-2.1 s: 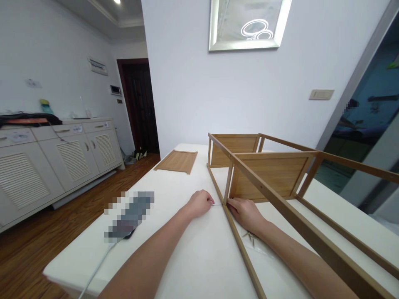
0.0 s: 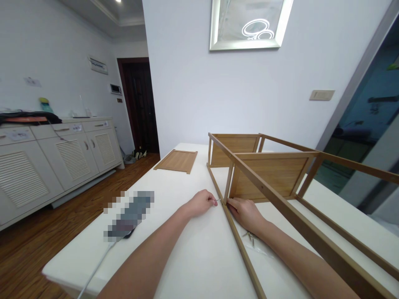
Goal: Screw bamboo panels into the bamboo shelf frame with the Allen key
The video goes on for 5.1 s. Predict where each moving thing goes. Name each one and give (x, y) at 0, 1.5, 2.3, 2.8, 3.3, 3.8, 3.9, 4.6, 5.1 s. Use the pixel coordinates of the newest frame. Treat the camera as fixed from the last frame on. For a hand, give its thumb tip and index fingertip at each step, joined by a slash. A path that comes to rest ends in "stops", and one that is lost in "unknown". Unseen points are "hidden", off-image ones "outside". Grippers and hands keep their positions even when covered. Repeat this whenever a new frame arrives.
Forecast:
left hand: (211, 202)/(216, 206) (211, 205)/(213, 207) (213, 205)/(213, 209) (214, 204)/(213, 210) (214, 203)/(213, 209) (214, 204)/(213, 210) (215, 204)/(213, 209) (214, 203)/(210, 198) (208, 205)/(208, 206)

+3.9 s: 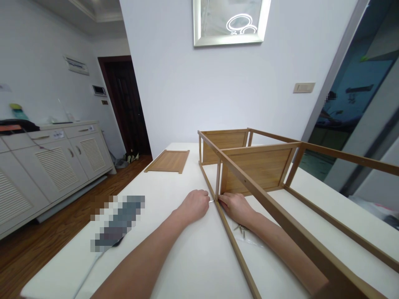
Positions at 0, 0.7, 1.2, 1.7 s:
left hand: (206, 201)/(205, 206) (206, 200)/(201, 196) (199, 203)/(200, 203) (198, 201)/(201, 203)

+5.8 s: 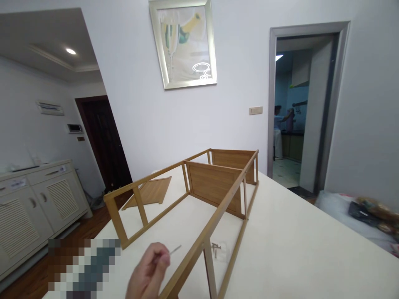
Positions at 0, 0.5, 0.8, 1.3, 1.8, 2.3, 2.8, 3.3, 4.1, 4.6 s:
small metal Allen key: (174, 250) (228, 228) (240, 225) (256, 220) (253, 219) stops
left hand: (164, 252)/(163, 258) (226, 226)/(225, 232) (235, 213)/(234, 219) (244, 228)/(247, 225) (240, 227)/(239, 218) (239, 223)/(238, 205) (240, 225)/(241, 210) stops

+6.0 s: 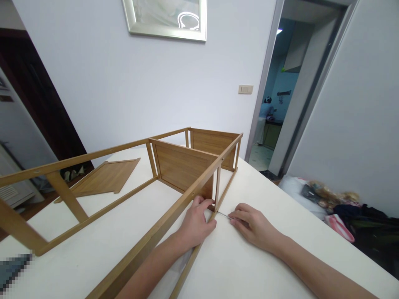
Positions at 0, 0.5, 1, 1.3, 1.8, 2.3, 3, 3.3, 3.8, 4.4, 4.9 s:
right hand: (234, 219)/(229, 219) (235, 217)/(235, 225) (236, 215)/(231, 217) (235, 217)/(233, 220) (236, 218)/(235, 222) (234, 218)/(231, 224) (228, 221)/(228, 224) (229, 219)/(228, 222) (232, 220)/(227, 222) (235, 219)/(230, 221) (235, 215)/(233, 222)

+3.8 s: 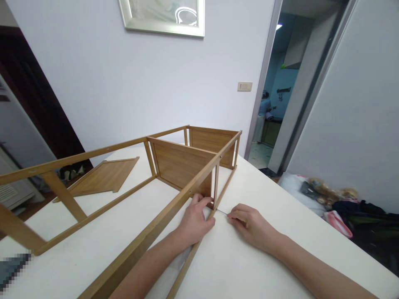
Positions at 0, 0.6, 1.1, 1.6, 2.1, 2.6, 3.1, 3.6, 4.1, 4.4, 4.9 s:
small metal Allen key: (224, 213) (224, 214) (224, 214) (224, 214) (224, 214) (225, 213) (225, 213) (224, 214) (231, 205) (230, 206) (228, 213)
right hand: (231, 217)/(226, 220) (235, 217)/(230, 218) (234, 213)/(233, 219) (234, 209)/(233, 220) (233, 214)/(231, 212) (231, 215)/(234, 218) (231, 215)/(234, 223) (231, 215)/(227, 219) (233, 211)/(232, 213) (233, 211)/(233, 213) (237, 211)/(232, 213)

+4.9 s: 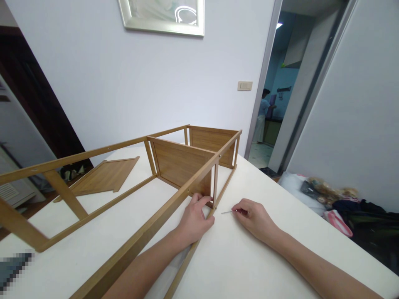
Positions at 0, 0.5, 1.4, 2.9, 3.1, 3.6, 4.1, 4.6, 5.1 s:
right hand: (237, 210)/(232, 212) (229, 218)/(232, 220) (230, 216)/(232, 224) (231, 223)/(226, 223) (232, 222)/(228, 224) (231, 223)/(231, 225) unknown

